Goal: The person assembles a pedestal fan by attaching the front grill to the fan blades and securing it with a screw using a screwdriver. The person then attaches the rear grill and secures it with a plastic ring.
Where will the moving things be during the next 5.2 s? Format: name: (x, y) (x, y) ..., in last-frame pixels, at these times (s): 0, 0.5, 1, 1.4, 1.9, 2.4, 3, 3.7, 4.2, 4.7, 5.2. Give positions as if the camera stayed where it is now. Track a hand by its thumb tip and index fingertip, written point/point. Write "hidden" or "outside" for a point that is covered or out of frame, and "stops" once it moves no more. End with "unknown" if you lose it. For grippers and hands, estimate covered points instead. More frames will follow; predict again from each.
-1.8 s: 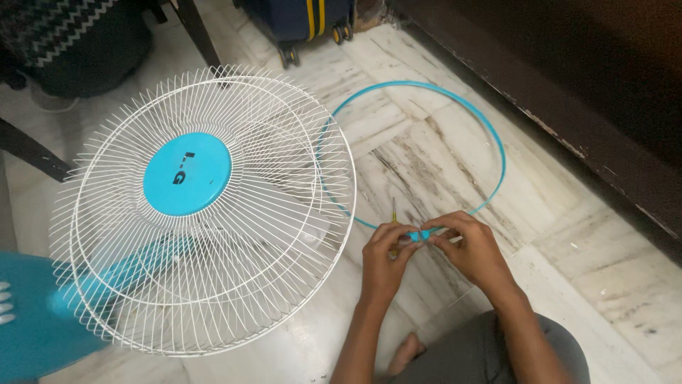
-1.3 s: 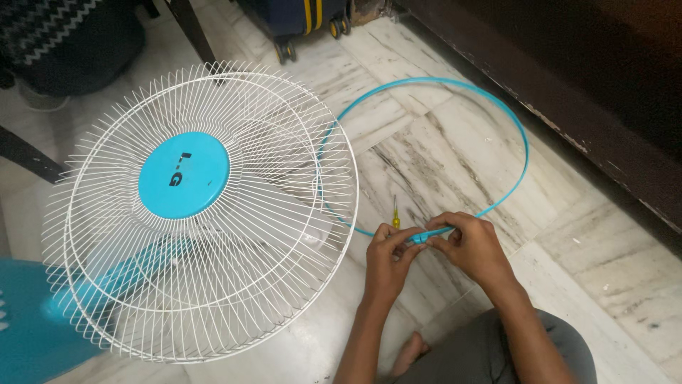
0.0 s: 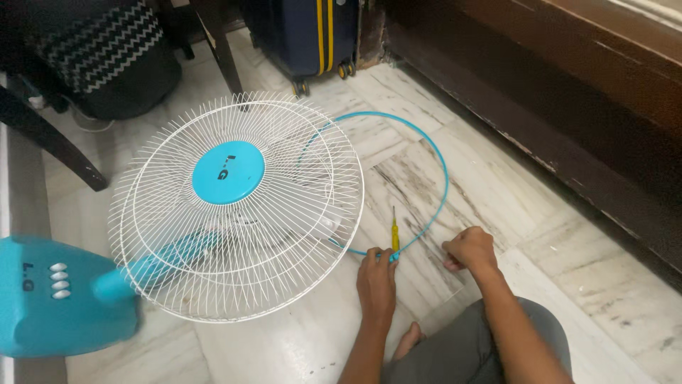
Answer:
blue plastic ring: (362, 113) (385, 105) (380, 100) stops
small metal screw: hidden hidden (412, 247) (389, 258) (386, 255) (387, 248) (387, 247) (386, 248) (385, 250) stops
left hand: (394, 262)/(391, 251) (397, 271)/(389, 252) (396, 265)/(388, 250) (391, 261)/(389, 253) (388, 261)/(387, 252) (389, 261)/(388, 254) (388, 263)/(381, 247) (391, 263)/(385, 253) (387, 258)/(381, 249) (380, 259)/(378, 248) (377, 252)/(384, 261)
right hand: (445, 245)/(450, 253) (432, 251)/(436, 253) (421, 249)/(417, 247) (398, 254)/(395, 255) (394, 251)/(392, 251) (392, 246)/(391, 245) (394, 245)/(393, 242) (395, 244)/(393, 241) (394, 246)/(393, 243) (393, 247)/(392, 246) (390, 251)/(388, 248)

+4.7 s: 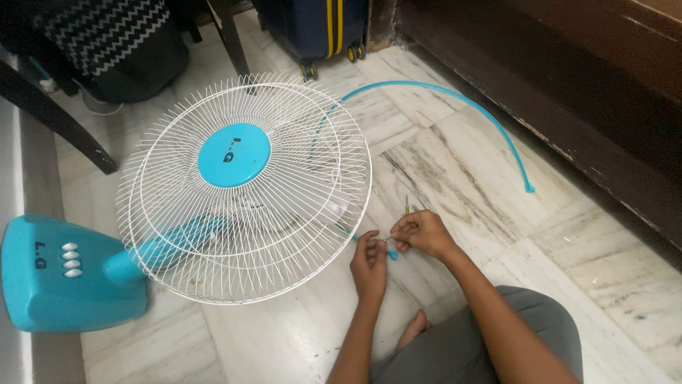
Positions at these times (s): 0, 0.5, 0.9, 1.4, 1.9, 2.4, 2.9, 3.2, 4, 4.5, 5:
blue plastic ring: (384, 83) (384, 83) (384, 83) (385, 77) (380, 76) (371, 94) (376, 105) (374, 106) (364, 106) (367, 105) (373, 102)
small metal screw: (386, 239) (386, 241) (394, 229) hidden hidden hidden (425, 227) (420, 231) (418, 230) (417, 231) (448, 216)
left hand: (382, 247)/(381, 236) (379, 240)/(386, 249) (379, 240)/(384, 247) (382, 249)/(388, 241) (377, 258)/(385, 244) (384, 261)/(388, 248) (421, 254)/(424, 247) (415, 249)/(419, 240) (417, 247)/(418, 236) (416, 247)/(417, 236) (412, 245)/(415, 246)
right hand: (395, 235)/(395, 234) (393, 238)/(391, 235) (404, 231)/(397, 224) (506, 188)/(502, 186) (494, 186)/(492, 187) (454, 224)/(451, 225) (433, 228)/(429, 229) (429, 231)/(425, 230) (428, 228)/(424, 229) (425, 229)/(423, 230) (448, 214)/(444, 214)

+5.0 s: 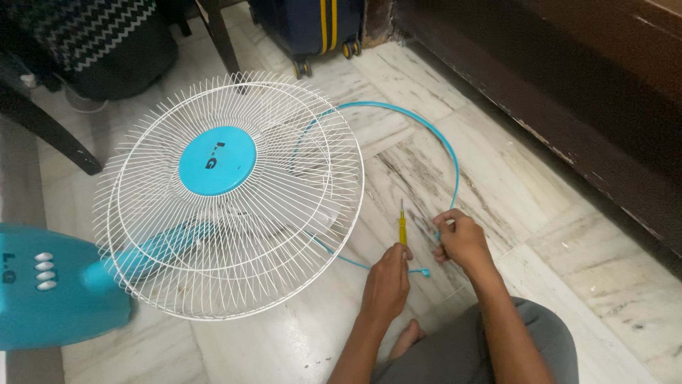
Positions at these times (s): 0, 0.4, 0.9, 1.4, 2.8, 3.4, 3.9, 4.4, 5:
blue plastic ring: (362, 103) (378, 87) outside outside (444, 100) (448, 98) (442, 89) (445, 96) (443, 96)
small metal screw: (441, 224) (477, 210) (545, 182) (523, 183) (406, 201) (405, 216) hidden hidden hidden
left hand: (403, 254)/(407, 255) (412, 256)/(420, 252) (476, 230)/(486, 235) (506, 220)/(513, 227) (418, 219)/(424, 202) (409, 219)/(423, 208) (414, 215)/(429, 211) (408, 221)/(419, 211) (404, 206)/(416, 208)
right hand: (441, 220)/(437, 220) (485, 182)/(482, 185) (563, 186)/(550, 191) (535, 184)/(533, 182) (412, 204)/(415, 194) (415, 215)/(413, 210) (420, 206)/(418, 204) (424, 204)/(423, 201) (418, 207)/(417, 204)

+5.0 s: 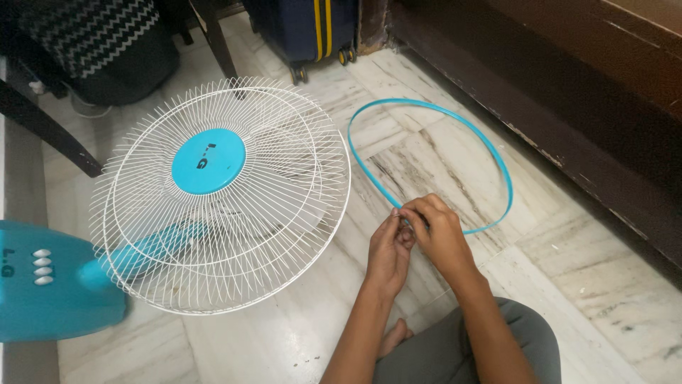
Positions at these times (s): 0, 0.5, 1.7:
blue plastic ring: (428, 105) (421, 104) (394, 98)
left hand: (393, 211)/(405, 212) (405, 214)/(413, 214) (414, 233)/(411, 220)
right hand: (405, 211)/(404, 209) (431, 188)/(427, 193) (430, 191)/(426, 195)

